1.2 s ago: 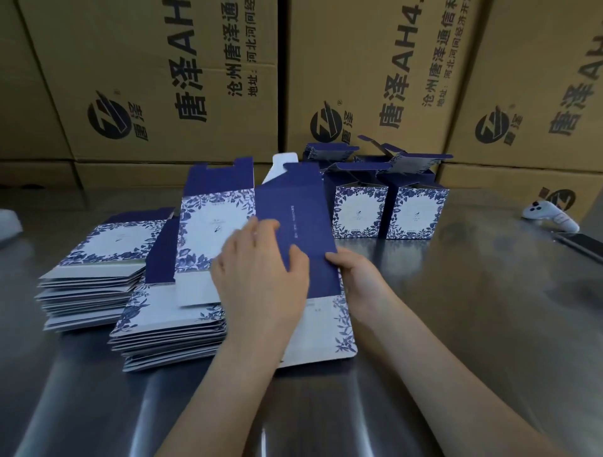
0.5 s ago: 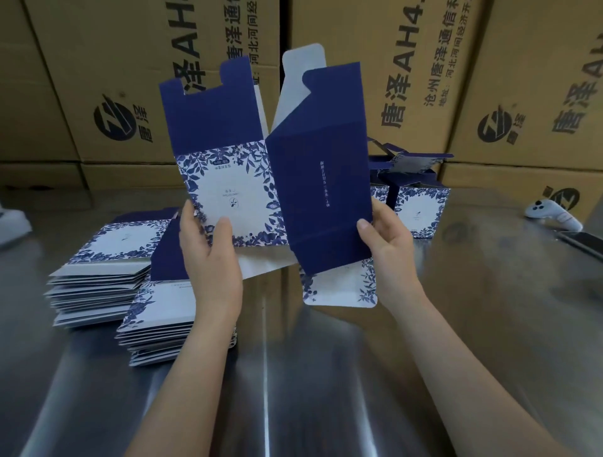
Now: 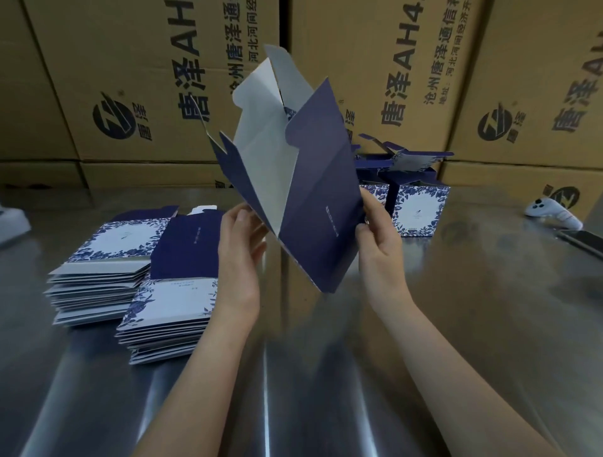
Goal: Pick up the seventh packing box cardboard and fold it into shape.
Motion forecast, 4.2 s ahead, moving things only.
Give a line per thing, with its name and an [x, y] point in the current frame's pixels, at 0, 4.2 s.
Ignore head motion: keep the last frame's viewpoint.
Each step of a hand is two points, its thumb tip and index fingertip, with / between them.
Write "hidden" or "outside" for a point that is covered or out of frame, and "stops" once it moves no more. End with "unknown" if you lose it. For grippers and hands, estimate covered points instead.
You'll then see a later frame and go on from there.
navy and white floral packing box: [297, 193] [319, 207]
left hand: [245, 207]/[260, 197] [286, 227]/[261, 197]
right hand: [360, 226]/[354, 186] [339, 230]/[332, 211]

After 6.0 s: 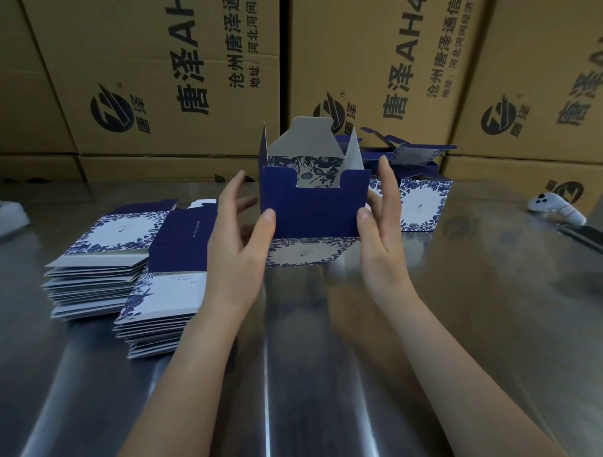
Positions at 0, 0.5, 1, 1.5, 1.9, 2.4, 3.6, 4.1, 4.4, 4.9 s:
navy and white floral packing box: [314, 203] [323, 208] [316, 209] [313, 208] [315, 209] [316, 213] [319, 221] [315, 226] [310, 234] [305, 241]
left hand: [270, 209]/[243, 167] [291, 229]/[296, 169] [282, 229]/[261, 174] [279, 233]/[262, 175] [277, 234]/[272, 168] [273, 238]/[290, 185] [291, 230]/[295, 206] [285, 226]/[268, 197] [263, 212]/[263, 210] [257, 215]/[261, 219]
right hand: [363, 204]/[377, 159] [377, 215]/[364, 172] [362, 216]/[375, 175] [352, 222]/[371, 181] [352, 227]/[369, 171] [344, 217]/[346, 173] [348, 217]/[361, 170] [348, 211]/[350, 187] [351, 213]/[352, 196] [349, 216]/[352, 197]

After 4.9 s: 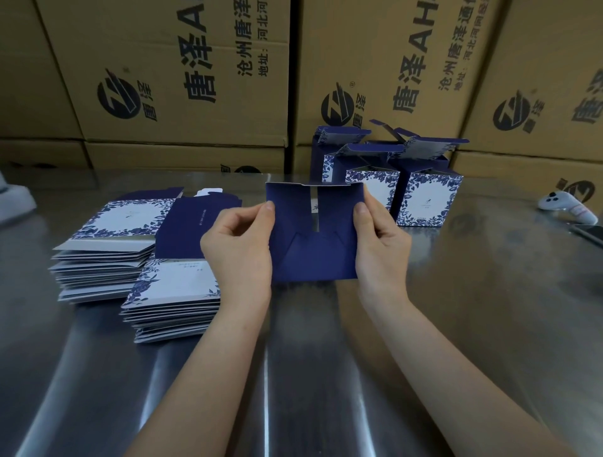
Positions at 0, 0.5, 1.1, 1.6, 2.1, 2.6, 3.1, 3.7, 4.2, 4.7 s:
navy and white floral packing box: [314, 232] [313, 241] [315, 234] [316, 229] [321, 216] [322, 216] [321, 219] [324, 221] [321, 222] [320, 227]
left hand: [267, 204]/[270, 208] [260, 198]/[265, 200] [269, 203]/[263, 183] [269, 214]/[261, 184] [281, 224]/[275, 170] [281, 219]/[275, 166] [291, 219]/[276, 168] [290, 218]/[300, 172] [307, 227]/[280, 165] [307, 229]/[274, 169]
right hand: [359, 207]/[362, 189] [363, 202]/[355, 198] [360, 205]/[357, 187] [361, 207]/[361, 182] [362, 212]/[363, 174] [363, 219]/[380, 152] [362, 226]/[351, 177] [356, 207]/[346, 190] [325, 226]/[366, 164] [321, 229]/[358, 176]

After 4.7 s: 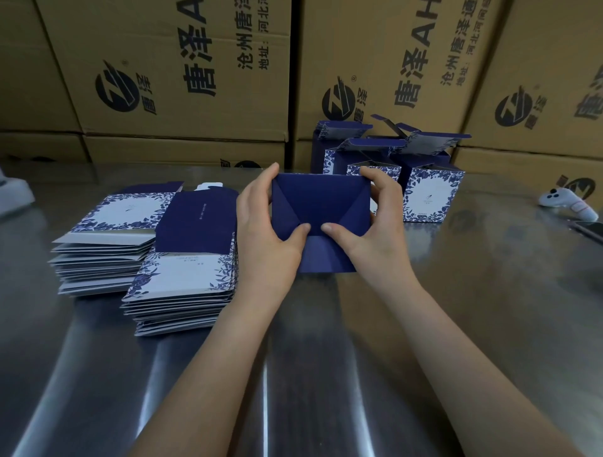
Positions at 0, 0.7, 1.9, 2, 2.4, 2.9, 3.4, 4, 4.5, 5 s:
navy and white floral packing box: [321, 221] [320, 227] [318, 201] [310, 193] [309, 190] [317, 180] [302, 196] [330, 214] [317, 219] [310, 220]
left hand: [308, 223]/[275, 162] [305, 225]/[276, 174] [309, 226]/[298, 175] [312, 229]/[313, 179] [318, 240]/[323, 177] [254, 184]/[231, 178] [263, 183]/[254, 169] [295, 198]/[293, 173] [283, 218]/[285, 197] [274, 227]/[279, 196]
right hand: [323, 223]/[360, 170] [322, 224]/[358, 181] [347, 196]/[366, 187] [342, 200]/[357, 190] [339, 205]/[359, 195] [387, 185]/[363, 203] [368, 202]/[353, 201] [370, 186]/[349, 183] [347, 211]/[350, 182] [344, 218]/[349, 184]

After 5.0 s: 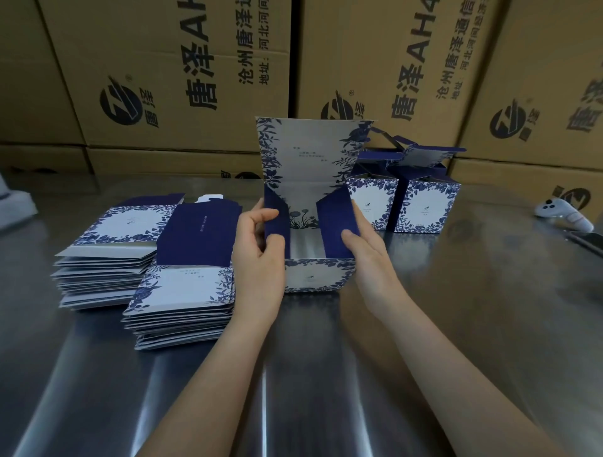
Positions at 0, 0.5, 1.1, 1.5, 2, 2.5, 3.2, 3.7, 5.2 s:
navy and white floral packing box: [309, 234] [313, 236] [308, 233] [306, 234] [310, 236] [314, 243] [309, 241] [310, 241] [314, 262]
left hand: [274, 240]/[278, 211] [272, 211]/[263, 196] [268, 215]/[257, 195] [275, 228]/[253, 191] [282, 222]/[259, 194] [266, 209]/[267, 208] [272, 216]/[264, 195] [270, 220]/[258, 195] [279, 236]/[276, 191]
right hand: [342, 231]/[347, 198] [343, 219]/[337, 205] [345, 220]/[345, 200] [341, 222]/[347, 198] [344, 221]/[345, 199] [351, 210]/[344, 209] [348, 217]/[330, 212] [347, 215]/[327, 216] [352, 231]/[343, 204]

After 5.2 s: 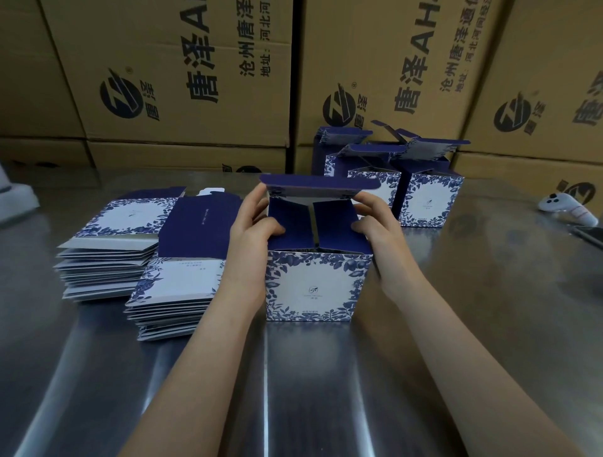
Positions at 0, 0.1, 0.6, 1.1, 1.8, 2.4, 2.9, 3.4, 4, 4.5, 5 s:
navy and white floral packing box: [316, 254] [315, 257] [311, 261] [308, 254] [305, 247] stops
left hand: [281, 228]/[278, 182] [278, 226]/[281, 186] [265, 203]/[280, 193] [271, 213]/[273, 196] [304, 223]/[299, 196] [298, 228]/[305, 214] [298, 230]/[289, 207] [295, 227]/[294, 218] stops
right hand: [354, 223]/[345, 196] [354, 224]/[344, 199] [353, 213]/[341, 203] [348, 214]/[339, 203] [333, 229]/[330, 212] [332, 228]/[328, 217] [330, 229]/[326, 218] [327, 228]/[325, 217] [325, 229]/[323, 215] [325, 229]/[324, 215] [332, 231]/[335, 212]

